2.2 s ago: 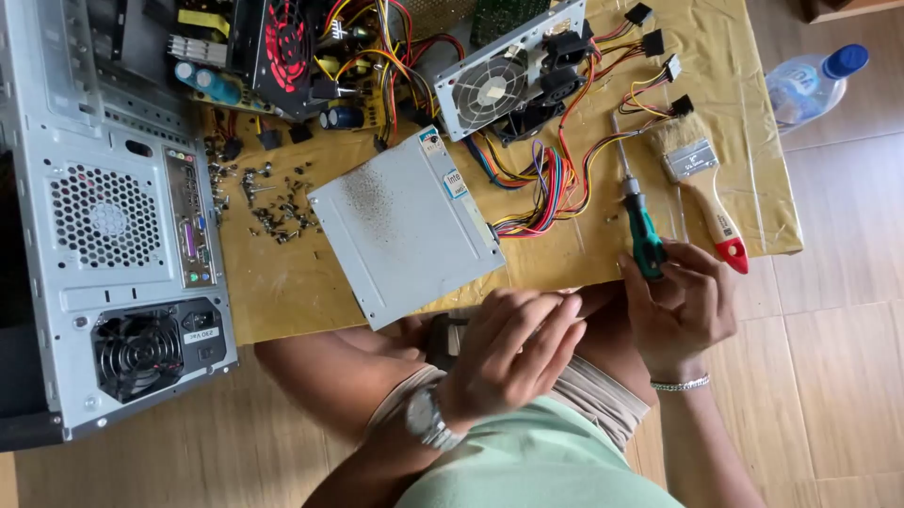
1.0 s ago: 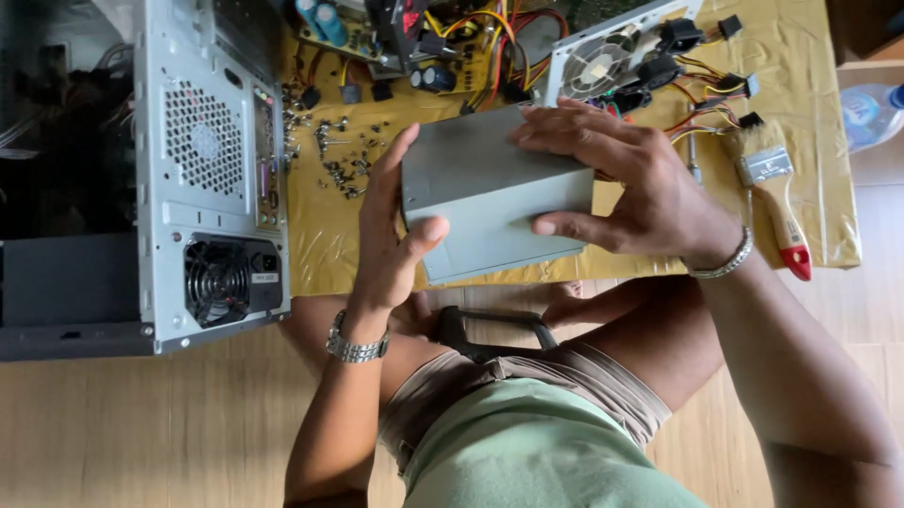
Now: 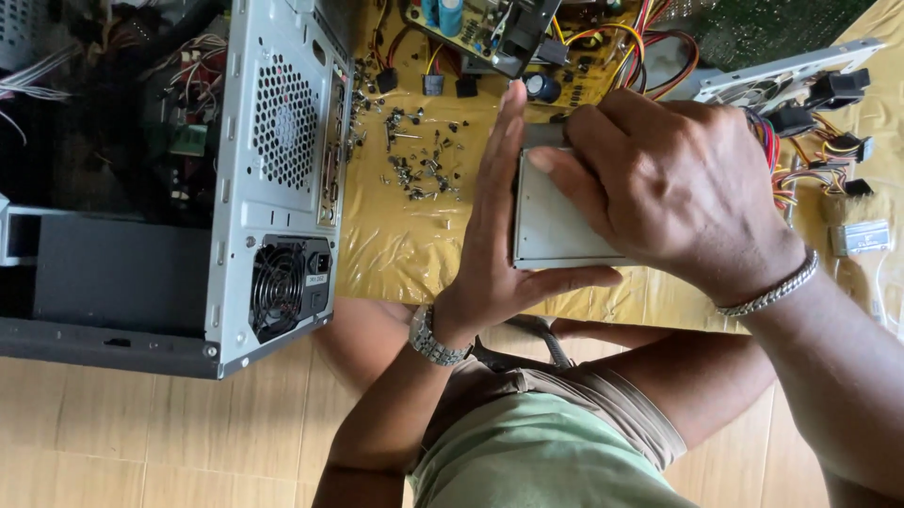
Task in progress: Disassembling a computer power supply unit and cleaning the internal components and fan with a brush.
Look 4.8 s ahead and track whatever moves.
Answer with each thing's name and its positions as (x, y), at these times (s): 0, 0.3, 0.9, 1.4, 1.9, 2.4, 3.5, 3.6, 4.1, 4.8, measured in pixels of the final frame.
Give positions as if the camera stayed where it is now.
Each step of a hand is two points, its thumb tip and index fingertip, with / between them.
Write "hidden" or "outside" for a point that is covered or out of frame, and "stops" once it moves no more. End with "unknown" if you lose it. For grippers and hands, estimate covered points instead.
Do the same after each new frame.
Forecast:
grey metal power supply unit: (586, 200) (582, 196) (583, 208) (618, 207) (626, 204) (630, 200) (631, 189) (633, 186) (624, 189) (634, 193)
left hand: (614, 284)/(518, 118) (611, 281)/(511, 110) (605, 291)/(529, 125) (615, 286)/(567, 133) (614, 276)/(564, 138) (627, 270)/(548, 113) (593, 223)/(557, 140) (597, 220)/(553, 146) (576, 228)/(561, 144) (591, 231)/(565, 154)
right hand: (539, 155)/(596, 157) (538, 137)/(591, 146) (534, 152)/(567, 151) (635, 273)/(670, 162) (633, 271)/(701, 142) (658, 243)/(780, 131) (671, 236)/(776, 124) (687, 240)/(793, 181) (656, 211)/(671, 189) (696, 209)/(686, 208)

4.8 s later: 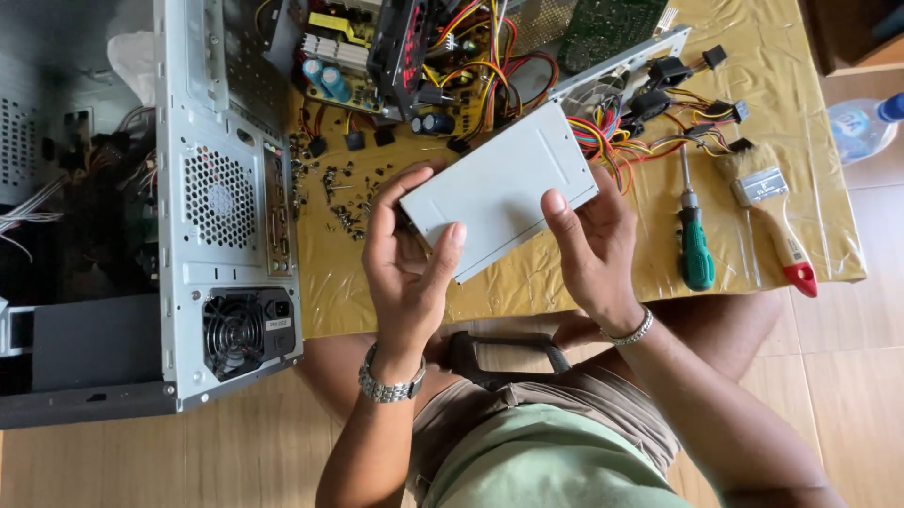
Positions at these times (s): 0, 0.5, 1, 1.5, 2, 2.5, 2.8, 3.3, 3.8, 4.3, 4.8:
grey metal power supply unit: (497, 192) (497, 203) (507, 221) (503, 237) (501, 230) (503, 220) (505, 216) (501, 225) stops
left hand: (459, 229)/(425, 173) (530, 254)/(432, 178) (523, 285)/(461, 210) (532, 324)/(500, 300) (561, 313)/(544, 267) (568, 283)/(568, 237) (565, 281)/(567, 236) (505, 320)/(496, 235) (482, 319)/(428, 205) (464, 308)/(424, 290) (469, 308)/(441, 290)
right hand: (546, 193)/(546, 195) (534, 211)/(556, 165) (550, 238)/(590, 168) (564, 294)/(608, 254) (566, 299)/(602, 263) (580, 287)/(605, 273) (579, 290)/(600, 271) (568, 290)/(597, 279) (582, 289)/(609, 284) (587, 292)/(624, 302) (567, 300)/(603, 290)

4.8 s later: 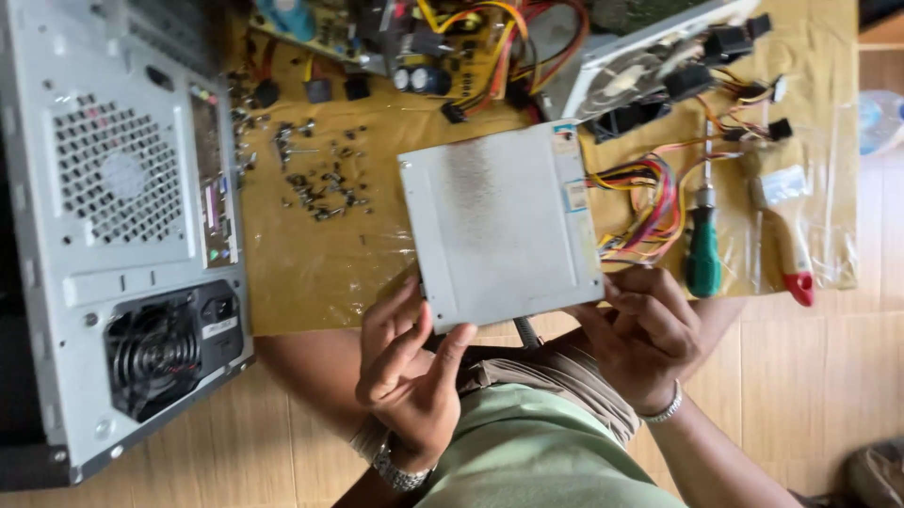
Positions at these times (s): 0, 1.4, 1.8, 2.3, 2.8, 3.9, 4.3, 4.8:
green-handled screwdriver: (705, 216) (847, 298) (897, 329) (819, 398) (784, 387) (803, 353) (803, 364) (785, 330)
small silver screw: hidden hidden hidden (614, 376) (615, 392) (623, 365) (628, 371) (587, 318)
left hand: (460, 326)/(431, 313) (690, 243)/(697, 251) (741, 346)/(727, 341) (612, 386)/(603, 383) (613, 402)/(608, 399) (643, 414)/(642, 336) (553, 358)/(598, 277) (574, 330)/(595, 273)
right hand: (565, 307)/(607, 300) (897, 338)/outside outside outside/(889, 375) (880, 415)/outside outside (901, 373)/outside (882, 342)/(860, 321)

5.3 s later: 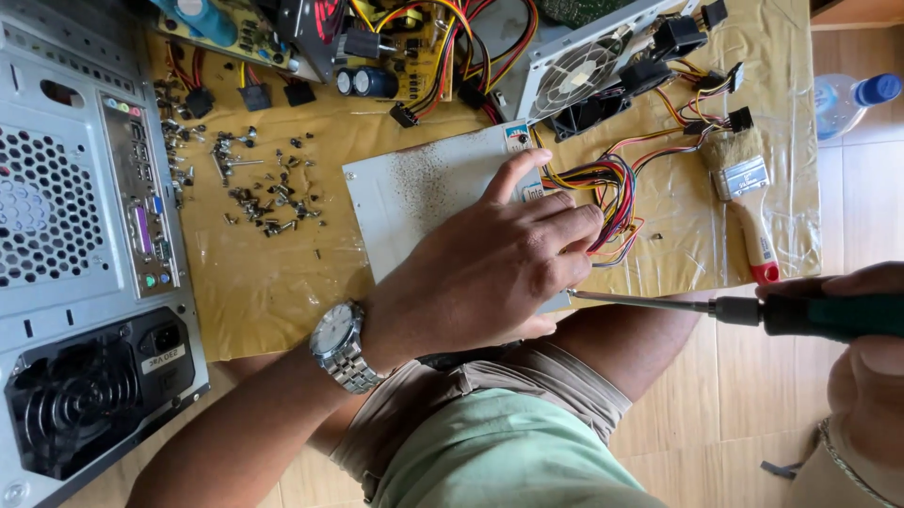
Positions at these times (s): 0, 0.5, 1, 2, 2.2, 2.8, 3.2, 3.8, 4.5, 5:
green-handled screwdriver: (774, 313) (758, 313) (685, 327) (709, 347) (693, 342) (678, 336) (738, 316) (635, 329) (686, 312) (798, 348)
left hand: (575, 253)/(564, 276) (548, 311)/(580, 261) (548, 319)/(560, 275) (552, 323)/(559, 279) (548, 324)/(558, 275) (552, 316)/(572, 284) (550, 319)/(556, 289) (544, 284)/(539, 282) (547, 294)/(544, 293) (558, 358)/(605, 289)
right hand: (873, 321)/(850, 284) (820, 316)/(816, 285) (652, 353)/(707, 231) (717, 396)/outside (730, 425)/(805, 326) (755, 391)/(873, 331) (724, 296)/(872, 332) (637, 338)/(662, 323) (680, 335)/(732, 273) (810, 391)/(819, 308)

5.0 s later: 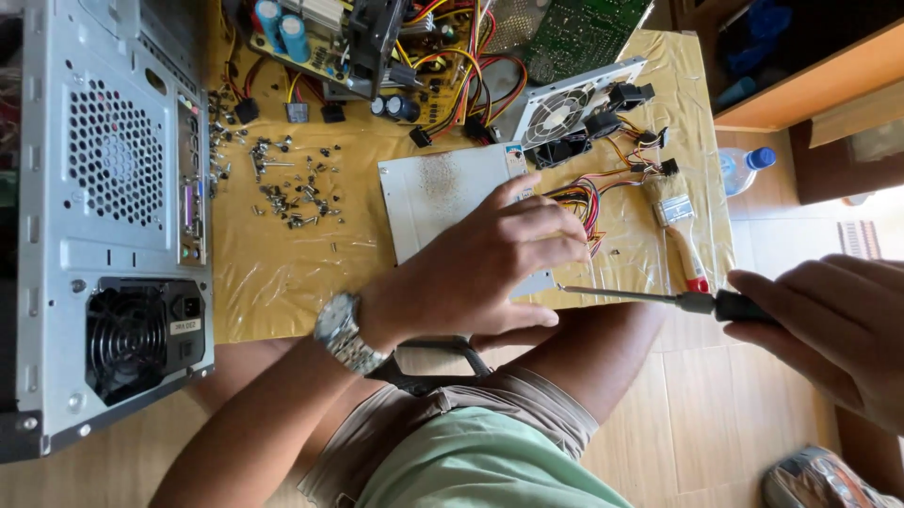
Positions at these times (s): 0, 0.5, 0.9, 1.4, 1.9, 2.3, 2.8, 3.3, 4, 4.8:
grey metal power supply unit: (465, 229) (465, 229) (465, 229) (465, 229) (465, 229) (465, 229) (462, 230) (463, 225) (465, 229) (488, 224)
green-handled screwdriver: (726, 305) (738, 341) (745, 354) (745, 371) (703, 337) (633, 305) (577, 302) (533, 296) (448, 320) (669, 270)
small silver screw: (559, 286) (571, 323) (557, 322) (543, 321) (531, 321) (472, 301) (432, 305) (406, 308) (378, 315) (499, 277)
left hand: (550, 329)/(588, 261) (578, 339)/(596, 310) (598, 343)/(600, 328) (600, 351)/(602, 333) (512, 358)/(479, 268) (466, 309)/(367, 246) (441, 307)/(379, 259) (442, 308)/(381, 257) (444, 309)/(380, 256) (447, 292)/(401, 228)
right hand: (738, 338)/(736, 272) (749, 376)/(740, 306) (754, 389)/(749, 317) (758, 387)/(763, 358) (713, 365)/(708, 308) (656, 329)/(631, 274) (615, 311)/(573, 266) (553, 322)/(521, 272) (520, 281)/(449, 288) (684, 287)/(676, 238)

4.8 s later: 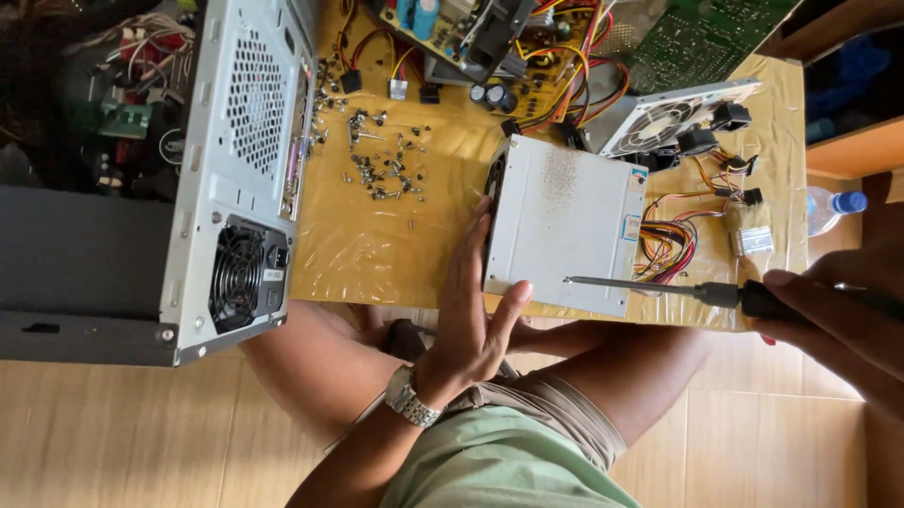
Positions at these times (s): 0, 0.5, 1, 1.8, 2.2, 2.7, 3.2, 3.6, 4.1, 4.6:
grey metal power supply unit: (565, 226) (569, 220) (569, 220) (569, 220) (569, 220) (566, 210) (565, 200) (560, 204) stops
green-handled screwdriver: (754, 299) (787, 329) (807, 352) (790, 352) (792, 342) (777, 353) (796, 404) (822, 390) (797, 366) (759, 330)
small silver screw: (566, 279) (592, 292) (657, 324) (637, 319) (615, 293) (606, 309) (590, 360) (608, 351) (606, 335) (604, 311)
left hand: (520, 285)/(484, 216) (607, 319)/(595, 261) (674, 328)/(688, 311) (656, 339)/(663, 294) (679, 348)/(580, 244) (628, 306)/(546, 213) (609, 290)/(533, 207) (581, 285)/(535, 210) stops
right hand: (764, 320)/(772, 267) (798, 358)/(818, 301) (813, 380)/(839, 323) (809, 377)/(799, 325) (812, 368)/(815, 322) (796, 375)/(795, 338) (840, 407)/(831, 402) (890, 438)/(849, 410) unknown

